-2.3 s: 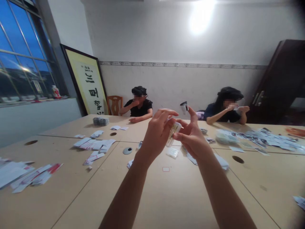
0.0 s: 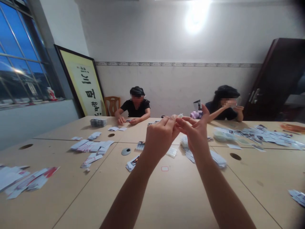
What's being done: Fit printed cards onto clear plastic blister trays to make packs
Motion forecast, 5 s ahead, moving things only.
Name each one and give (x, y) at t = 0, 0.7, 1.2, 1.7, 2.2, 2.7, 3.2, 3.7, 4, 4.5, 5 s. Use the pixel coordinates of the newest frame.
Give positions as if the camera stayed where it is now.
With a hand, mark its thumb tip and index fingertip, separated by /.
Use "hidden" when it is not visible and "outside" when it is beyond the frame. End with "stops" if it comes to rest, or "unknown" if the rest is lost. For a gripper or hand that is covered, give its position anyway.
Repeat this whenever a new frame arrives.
clear plastic blister tray with small yellow items: (177, 120) (174, 121) (173, 123) (174, 120) (183, 118) (176, 125) (172, 129) (163, 126) (164, 123) (171, 126) (171, 126)
black printed card: (197, 106) (191, 106) (188, 108) (192, 109) (193, 109) (191, 108) (187, 107) (187, 114) (185, 121) (185, 122) (181, 123)
left hand: (176, 121)/(176, 117) (179, 123)/(177, 118) (171, 117)/(172, 113) (185, 132)/(178, 113) (181, 124)/(184, 116) (178, 120)/(178, 117) (175, 123)/(173, 114) (167, 119)/(163, 110) (168, 122)/(166, 111) (177, 126)/(176, 112) (177, 123)/(175, 117)
right hand: (177, 118)/(201, 104) (180, 118)/(193, 104) (179, 118)/(189, 106) (182, 116)/(193, 107) (184, 116)/(193, 106) (183, 119)/(193, 106) (177, 129)/(187, 104) (190, 113)/(187, 111) (184, 121)/(184, 116) (185, 117)/(183, 115) (182, 120)/(187, 118)

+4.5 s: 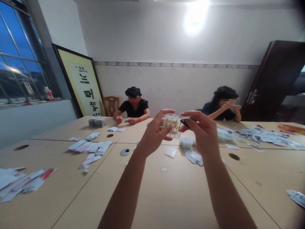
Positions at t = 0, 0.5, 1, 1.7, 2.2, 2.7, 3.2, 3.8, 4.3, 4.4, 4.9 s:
clear plastic blister tray with small yellow items: (171, 126) (171, 126) (172, 127) (176, 126) (177, 126) (178, 126) (183, 130) stops
black printed card: (185, 123) (182, 123) (179, 125) (183, 126) (184, 127) (184, 126) (188, 126) stops
left hand: (177, 127)/(176, 113) (177, 124)/(175, 118) (180, 124)/(177, 118) (183, 124)/(179, 117) (180, 123)/(177, 115) (182, 122)/(181, 117) (181, 118)/(186, 118) (183, 119)/(180, 119) (185, 120)/(181, 120) (184, 119)/(180, 120) (183, 119)/(179, 120)
right hand: (185, 118)/(183, 115) (182, 120)/(187, 119) (180, 122)/(183, 122) (180, 122)/(181, 123) (183, 123)/(184, 125) (184, 121)/(184, 123) (186, 121)/(186, 123) stops

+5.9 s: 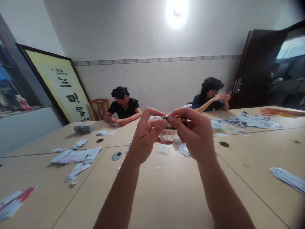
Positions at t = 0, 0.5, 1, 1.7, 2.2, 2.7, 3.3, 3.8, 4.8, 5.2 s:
clear plastic blister tray with small yellow items: (168, 130) (168, 130) (168, 130) (167, 130) (167, 130) (166, 129) (166, 127) (162, 125) (163, 126) (164, 127)
black printed card: (173, 123) (173, 123) (173, 123) (173, 123) (173, 122) (172, 122) (170, 120) (165, 117) stops
left hand: (167, 120)/(164, 119) (167, 120)/(163, 119) (167, 119)/(163, 118) (166, 119)/(162, 119) (168, 117)/(161, 119) (167, 116)/(161, 119) (164, 116)/(158, 118) (157, 113)/(152, 115) (156, 115)/(151, 117) (158, 115)/(152, 118)
right hand: (169, 119)/(170, 122) (169, 119)/(170, 122) (169, 119)/(169, 121) (168, 119)/(169, 121) (167, 119)/(167, 121) (168, 118)/(168, 120) (169, 118)/(177, 115) (168, 115)/(175, 119) (172, 113)/(179, 118) (172, 113)/(179, 119)

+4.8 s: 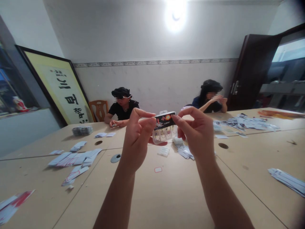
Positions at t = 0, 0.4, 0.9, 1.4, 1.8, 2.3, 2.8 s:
clear plastic blister tray with small yellow items: (163, 128) (164, 129) (163, 129) (155, 128) (149, 125) (128, 137) hidden
black printed card: (165, 120) (166, 121) (165, 121) (155, 120) (149, 117) (130, 135) hidden
left hand: (157, 118)/(151, 119) (158, 118)/(153, 120) (157, 117)/(152, 119) (158, 120)/(145, 117) (146, 122)/(141, 114) (132, 130)/(131, 130) unknown
right hand: (172, 116)/(179, 121) (172, 115)/(179, 121) (173, 116)/(181, 118) (166, 121)/(168, 116) (166, 124)/(164, 112) (166, 124)/(167, 121) (162, 127)/(161, 124)

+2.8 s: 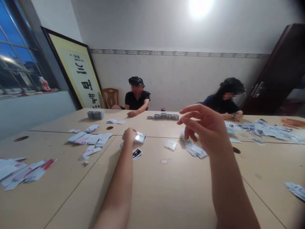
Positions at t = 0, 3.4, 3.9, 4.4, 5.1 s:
black printed card with white backing: (137, 153) (136, 154) (134, 155) (137, 140) (157, 108)
right hand: (182, 119)/(181, 116) (139, 158)/(135, 153) (140, 158)/(135, 153) (139, 153)/(140, 138) (163, 128)/(177, 109)

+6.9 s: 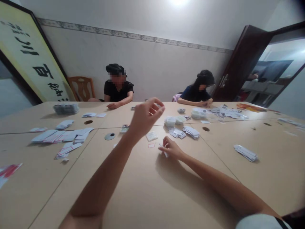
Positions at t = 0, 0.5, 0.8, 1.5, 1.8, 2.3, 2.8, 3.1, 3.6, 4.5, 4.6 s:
black printed card with white backing: (164, 150) (154, 134) (153, 133) (152, 133) (152, 132) (154, 134) (155, 133) (156, 138) (154, 137) (153, 133) (154, 132)
left hand: (161, 111)/(160, 111) (152, 140)/(151, 139) (154, 142)/(151, 141) (153, 144)/(151, 131) (154, 144)/(151, 131) (154, 146)/(154, 133) (153, 147)/(156, 135) (153, 147)/(158, 140) (154, 145)/(156, 141) (150, 143)/(150, 142) (150, 143)/(150, 142)
right hand: (159, 148)/(162, 145) (153, 130)/(149, 133) (153, 130)/(151, 137) (153, 132)/(150, 135) (153, 131)/(151, 133) (154, 130)/(152, 134) (155, 128)/(152, 134) (156, 127)/(155, 132) (155, 131)/(155, 131) stops

